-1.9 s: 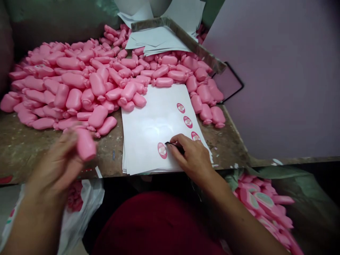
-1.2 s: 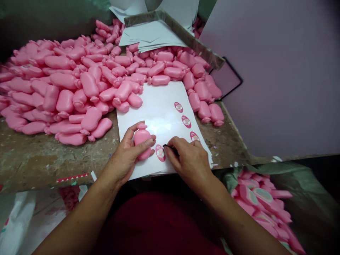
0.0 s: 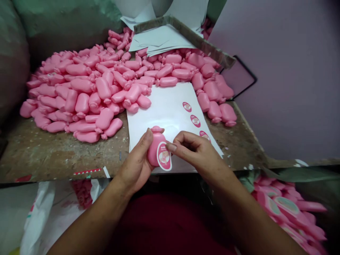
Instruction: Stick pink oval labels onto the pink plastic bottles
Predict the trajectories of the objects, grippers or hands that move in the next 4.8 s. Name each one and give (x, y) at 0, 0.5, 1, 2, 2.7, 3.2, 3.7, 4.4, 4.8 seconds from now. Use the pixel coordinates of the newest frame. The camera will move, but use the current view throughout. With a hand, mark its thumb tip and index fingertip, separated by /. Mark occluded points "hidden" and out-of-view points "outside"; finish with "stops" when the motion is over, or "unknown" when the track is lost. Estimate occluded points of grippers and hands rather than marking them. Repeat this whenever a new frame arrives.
pink plastic bottle: (157, 148) (155, 151) (155, 151) (151, 154) hidden hidden hidden hidden hidden
pink plastic bottle: hidden hidden hidden hidden hidden (119, 130) (157, 134) (162, 131) (161, 132)
pink oval label: (164, 157) (158, 155) (158, 155) (151, 155) hidden hidden hidden hidden hidden
small black blade tool: hidden hidden hidden (174, 135) (182, 134) (203, 146) (193, 144) (191, 146) (188, 145)
left hand: (152, 128)/(161, 131) (139, 128)/(161, 133) (144, 131)/(161, 133) (155, 160)/(158, 138) (84, 144)/(95, 132) (126, 130)/(118, 123) (168, 140)/(160, 130) (176, 132)/(168, 122) (174, 132)/(165, 122)
right hand: (166, 144)/(177, 152) (160, 145)/(171, 153) (161, 144)/(172, 152) (171, 135)/(175, 140) (176, 135)/(181, 141) (195, 144)/(192, 144) (188, 144)/(185, 143) (186, 144)/(186, 145) (182, 143)/(182, 145)

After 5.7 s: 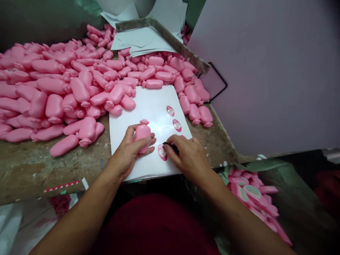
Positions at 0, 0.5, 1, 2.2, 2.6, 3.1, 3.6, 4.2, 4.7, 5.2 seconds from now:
pink plastic bottle: (143, 137) (140, 137) (140, 137) (140, 138) (139, 137) (138, 137) (140, 144) (138, 147) (144, 153) (143, 154)
pink oval label: (163, 152) (163, 152) (163, 152) (163, 152) (163, 152) (162, 151) (159, 154) (156, 157) (148, 161) (144, 161)
small black blade tool: (172, 146) (175, 148) (175, 148) (172, 146) (173, 146) (175, 147) (175, 148) (174, 149) (167, 147) (162, 147)
left hand: (153, 136)/(145, 125) (150, 136)/(144, 126) (149, 135)/(144, 128) (148, 134)/(145, 126) (145, 133)/(144, 129) (145, 134)/(143, 129) (154, 141)/(145, 133) (156, 149)/(145, 137) (131, 134)/(149, 134) (129, 133)/(148, 134)
right hand: (166, 144)/(166, 145) (170, 147)/(170, 147) (169, 146)/(170, 147) (166, 144)/(167, 147) (167, 145)/(168, 146) (164, 145)/(171, 150) (162, 142)/(171, 148) (159, 153)/(165, 158) (150, 152)/(158, 159) (145, 151)/(157, 159)

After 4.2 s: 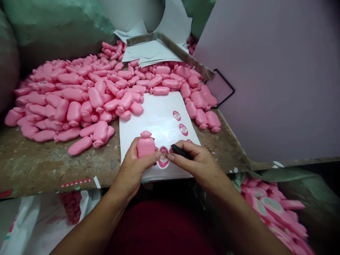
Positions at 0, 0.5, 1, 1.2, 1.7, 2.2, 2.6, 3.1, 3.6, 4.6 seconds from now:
pink plastic bottle: (146, 148) (152, 154) (150, 155) (150, 155) (151, 153) (150, 154) (150, 152) (153, 156) (108, 161) (138, 153)
pink oval label: (163, 158) (156, 160) (153, 160) (152, 159) (153, 158) (152, 157) (153, 156) (154, 159) (108, 161) (139, 154)
small black blade tool: (180, 152) (173, 149) (168, 148) (168, 148) (169, 146) (168, 146) (169, 150) (172, 140) (174, 139) (146, 168)
left hand: (163, 150)/(152, 139) (139, 136)/(156, 137) (138, 135)/(156, 137) (138, 136)/(155, 138) (148, 141)/(157, 139) (141, 139)/(155, 137) (159, 147)/(158, 142) (167, 176)/(161, 142) (107, 149)/(116, 145) (132, 142)/(140, 138)
right hand: (166, 154)/(171, 159) (157, 153)/(164, 160) (153, 151)/(163, 160) (152, 152)/(162, 159) (154, 149)/(162, 156) (153, 151)/(165, 157) (158, 150)/(163, 153) (154, 146)/(160, 146) (158, 143)/(160, 142) (150, 168)/(147, 167)

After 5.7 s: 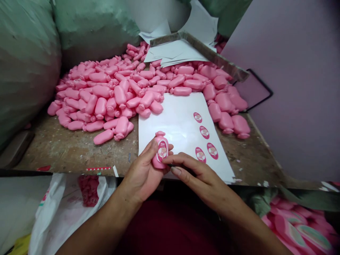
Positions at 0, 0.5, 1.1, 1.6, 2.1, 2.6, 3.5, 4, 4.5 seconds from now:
pink plastic bottle: (160, 151) (161, 152) (158, 152) (152, 148) (156, 150) (157, 148) (154, 148) (156, 151) (150, 153)
pink oval label: (163, 151) (164, 152) (162, 150) (157, 155) (161, 155) (160, 154) (156, 156) (161, 164) (159, 165)
small black blade tool: (172, 166) (176, 164) (180, 162) (189, 150) (185, 154) (186, 158) (186, 156) (184, 153) (184, 152)
left hand: (155, 138)/(162, 136) (158, 140)/(163, 136) (157, 140)/(161, 134) (149, 145)/(152, 129) (153, 140)/(157, 132) (152, 136)/(158, 132) (150, 141)/(151, 133) (157, 150)/(156, 136) (153, 154)/(151, 136)
right hand: (172, 169)/(160, 163) (169, 161)/(164, 163) (171, 159)/(167, 160) (175, 147)/(175, 159) (162, 156)/(173, 156) (166, 156)/(172, 159) (162, 158)/(164, 163) (162, 158)/(170, 159) (164, 157)/(162, 155)

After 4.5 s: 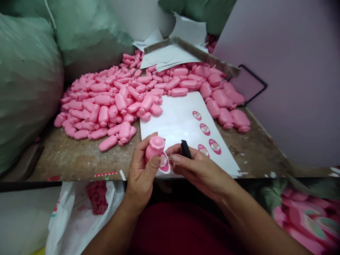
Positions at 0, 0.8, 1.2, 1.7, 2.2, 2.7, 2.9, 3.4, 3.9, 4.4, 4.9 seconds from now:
pink plastic bottle: (155, 152) (158, 150) (158, 151) (141, 148) (140, 148) (143, 152) (151, 157) (150, 156) (157, 152) (159, 155) (161, 155)
pink oval label: (164, 164) (172, 158) (163, 156) (164, 158) (163, 154) (168, 158) (174, 161) (171, 162) (173, 154) (175, 151) (165, 158)
small black blade tool: (186, 149) (193, 151) (185, 150) (185, 152) (185, 158) (200, 145) (189, 144) (190, 149) (198, 149) (197, 141) (184, 147)
left hand: (157, 153)/(154, 137) (152, 140)/(155, 133) (152, 142)/(157, 137) (161, 149)/(140, 134) (159, 148)/(139, 134) (166, 155)/(142, 133) (169, 161)/(143, 136) (167, 161)/(146, 138) (175, 158)/(158, 137) (162, 143)/(160, 138) (145, 140)/(164, 139)
right hand: (167, 155)/(166, 154) (171, 151)/(176, 160) (167, 153)/(167, 158) (167, 155)/(166, 149) (165, 164)/(162, 160) (182, 146)/(175, 153) (174, 147)/(175, 157) (171, 156)/(173, 157) (176, 150)/(177, 155) (177, 145)/(179, 150) (166, 153)/(170, 157)

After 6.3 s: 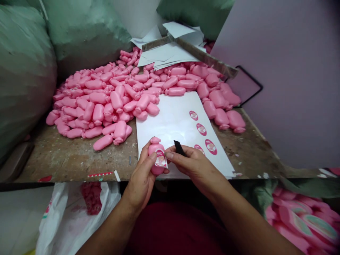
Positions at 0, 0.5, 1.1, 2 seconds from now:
pink plastic bottle: (157, 157) (157, 157) (159, 156) (163, 164)
pink oval label: (160, 159) (161, 160) (163, 159) (163, 167)
left hand: (157, 150)/(159, 141) (165, 155)/(160, 140) (171, 160)/(166, 143) (162, 157)/(169, 151)
right hand: (161, 153)/(164, 157) (164, 153)/(166, 158) (167, 153)/(168, 158) (168, 147)/(172, 153)

